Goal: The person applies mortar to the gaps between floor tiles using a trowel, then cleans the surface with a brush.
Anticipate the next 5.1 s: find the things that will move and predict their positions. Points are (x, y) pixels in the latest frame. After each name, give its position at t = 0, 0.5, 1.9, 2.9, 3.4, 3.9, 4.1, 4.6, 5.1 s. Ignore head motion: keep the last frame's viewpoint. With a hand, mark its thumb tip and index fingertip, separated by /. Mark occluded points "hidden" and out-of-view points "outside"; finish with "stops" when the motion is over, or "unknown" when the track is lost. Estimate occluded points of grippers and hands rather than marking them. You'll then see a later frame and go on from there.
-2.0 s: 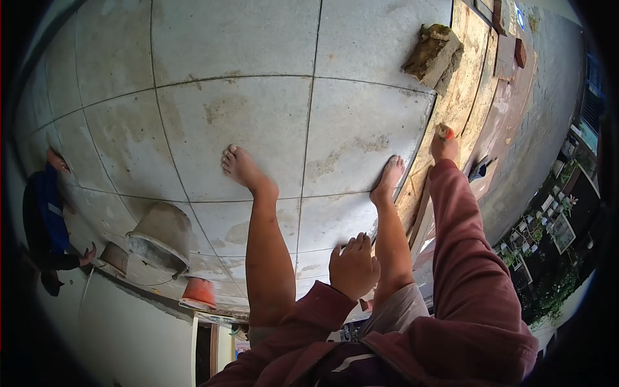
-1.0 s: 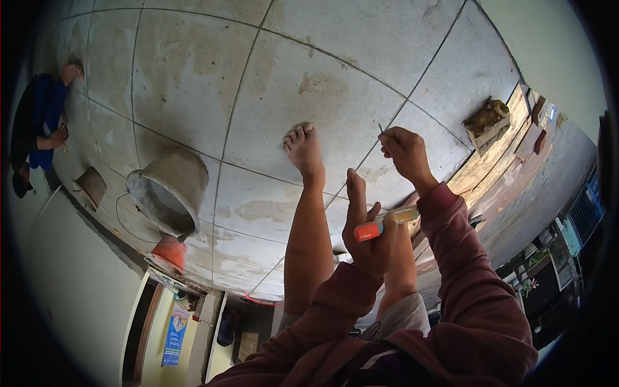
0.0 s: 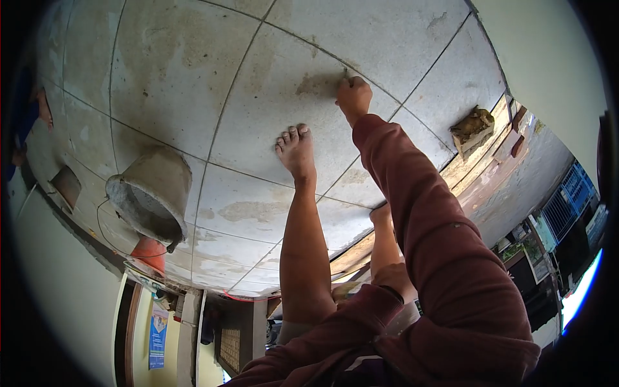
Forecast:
paintbrush with orange-tipped handle: (354, 287) hidden hidden (417, 271) (411, 272) (415, 272) (346, 295) (338, 294) (346, 289)
small metal nail: (346, 73) (348, 73) (335, 60) (422, 127) (439, 90) (455, 50) (471, 16) hidden hidden
left hand: (300, 134)/(298, 136) (298, 136)/(298, 135) (298, 135)/(299, 135) (364, 208)/(359, 208) (381, 236)/(374, 233) (404, 256)/(397, 255) (303, 132)/(300, 136) (301, 140)/(299, 141) (301, 133)/(297, 134)
right hand: (340, 78)/(341, 83) (341, 78)/(341, 84) (336, 67)/(338, 73) (419, 121)/(421, 124) (433, 72)/(432, 71) (456, 54)/(454, 53) (470, 22)/(468, 21) (455, 39)/(454, 40) (408, 101)/(408, 98)

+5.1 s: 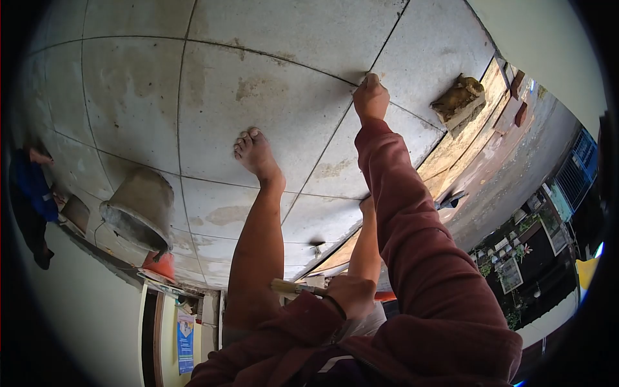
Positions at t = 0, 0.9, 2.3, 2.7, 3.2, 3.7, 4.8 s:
paintbrush with orange-tipped handle: (317, 291) (326, 288) (344, 263) (348, 279) (336, 280) (341, 276) (347, 275)
small metal nail: hidden (329, 158) outside hidden hidden hidden hidden
left hand: (254, 136)/(253, 137) (265, 141)/(262, 140) (384, 226)/(378, 221) (254, 140)/(257, 141) (315, 175)/(317, 180) (254, 138)/(258, 136) (253, 138)/(256, 141)
right hand: (367, 81)/(367, 78) (334, 158)/(334, 156) outside outside (459, 5)/(459, 7) outside outside

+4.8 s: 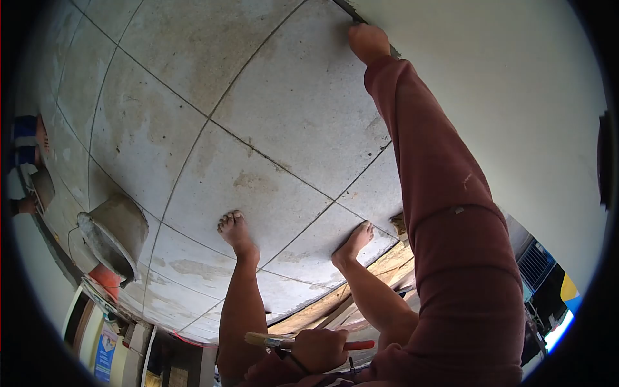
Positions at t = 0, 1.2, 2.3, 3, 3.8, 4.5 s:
paintbrush with orange-tipped handle: (294, 342) (330, 300) (358, 307) (373, 304) (372, 301) (367, 307)
left hand: (237, 217)/(239, 220) (346, 303)/(347, 272) (364, 312)/(375, 298) (377, 310)/(385, 305) (380, 310)/(384, 308) (376, 315)/(379, 313)
right hand: (363, 40)/(364, 41) (340, 311)/(339, 289) (419, 117)/(417, 112) (440, 147)/(441, 140) (417, 232)/(412, 231) (416, 195)/(417, 192)

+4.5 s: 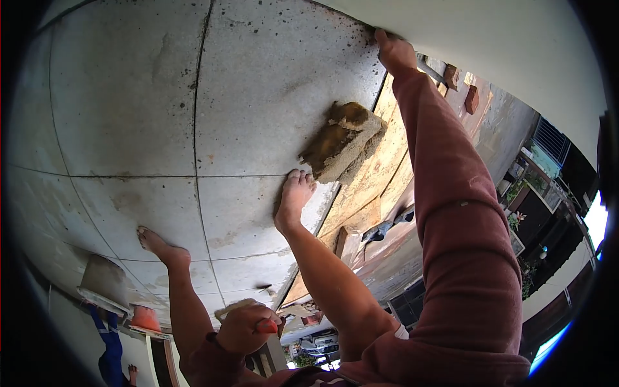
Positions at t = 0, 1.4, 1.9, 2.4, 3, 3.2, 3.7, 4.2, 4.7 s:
paintbrush with orange-tipped handle: (253, 317) (181, 303) (58, 46) (89, 65) (352, 69) (431, 94) (174, 66) (210, 15) (193, 86)
small metal nail: hidden hidden (131, 285) (158, 282) (231, 278) (222, 278) (218, 281) (207, 293) (203, 307)
left hand: (274, 326)/(277, 324) (175, 319)/(139, 277) (139, 304)/(128, 272) (169, 302)/(149, 265) (240, 298)/(217, 261) (234, 296)/(212, 261) (226, 295)/(210, 265) (215, 305)/(198, 274) (211, 319)/(195, 288)
right hand: (317, 110)/(319, 103) (200, 317)/(180, 294) (65, 59)/(60, 46) (107, 73)/(92, 70) (367, 86)/(358, 76) (412, 85)/(413, 83) (182, 78)/(179, 73) (200, 19)/(205, 14) (179, 86)/(184, 81)

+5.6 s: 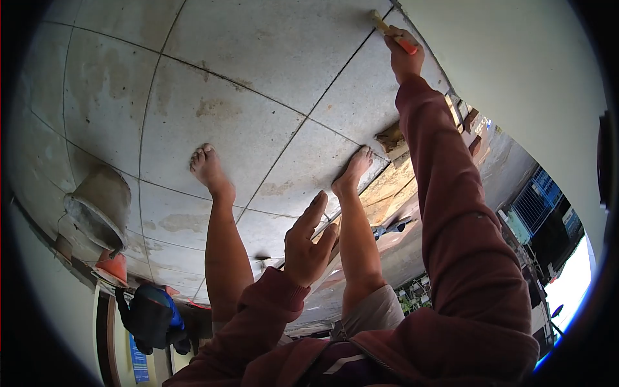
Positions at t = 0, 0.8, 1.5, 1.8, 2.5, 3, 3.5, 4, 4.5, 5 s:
paintbrush with orange-tipped handle: (393, 34) (250, 122) (275, 100) (317, 225) (289, 242) (310, 259) (318, 256) (342, 252) (318, 259) (320, 263)
small metal nail: (328, 218) hidden hidden hidden (283, 179) (203, 57) (232, 74) (224, 67) (251, 84) (243, 78)
left hand: (330, 229)/(322, 196) (326, 251)/(321, 230) (260, 214)/(249, 200) (289, 265)/(263, 219) (289, 254)/(262, 211) (303, 258)/(285, 232) (310, 255)/(300, 246) (206, 151)/(205, 154) (301, 249)/(298, 253) (230, 180)/(229, 187)
right hand: (380, 44)/(382, 41) (266, 139)/(265, 142) (276, 106)/(278, 100) (299, 237)/(302, 225) (291, 183)/(292, 180) (205, 56)/(214, 50) (230, 68)/(238, 66) (227, 64)/(233, 62) (248, 79)/(255, 75) (238, 69)/(244, 64)

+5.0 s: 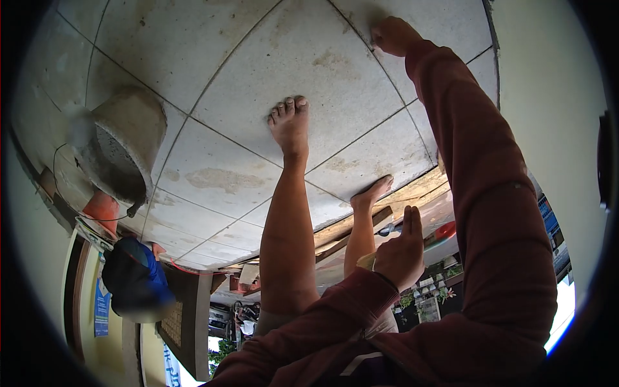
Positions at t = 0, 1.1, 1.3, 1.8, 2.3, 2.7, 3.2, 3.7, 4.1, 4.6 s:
paintbrush with orange-tipped handle: (427, 241) (379, 211) (269, 37) (428, 178) (440, 209) (459, 153) (403, 127) (456, 140) (479, 130) (413, 114)
small metal nail: (373, 48) (416, 180) (365, 249) (368, 257) (371, 265) (373, 271) (371, 265) (366, 264) (374, 263) (380, 263)
dirty brown sponge: (453, 151) (453, 151) (453, 151) (453, 151) (453, 151) (464, 157) (453, 100) (483, 140) stops
left hand: (339, 145)/(335, 152) (390, 213)/(387, 199) (301, 38)/(293, 24) (429, 183)/(433, 176) (436, 211)/(441, 210) (456, 160)/(451, 153) (415, 114)/(407, 98) (455, 147)/(458, 144) (474, 143)/(476, 140) (411, 117)/(413, 112)
right hand: (373, 37)/(378, 36) (417, 183)/(422, 186) (371, 248)/(373, 252) (352, 265)/(350, 263) (361, 272)/(360, 257) (376, 272)/(372, 272) (374, 265)/(369, 267) (370, 265)/(365, 266) (377, 265)/(372, 267) (382, 264)/(378, 267)

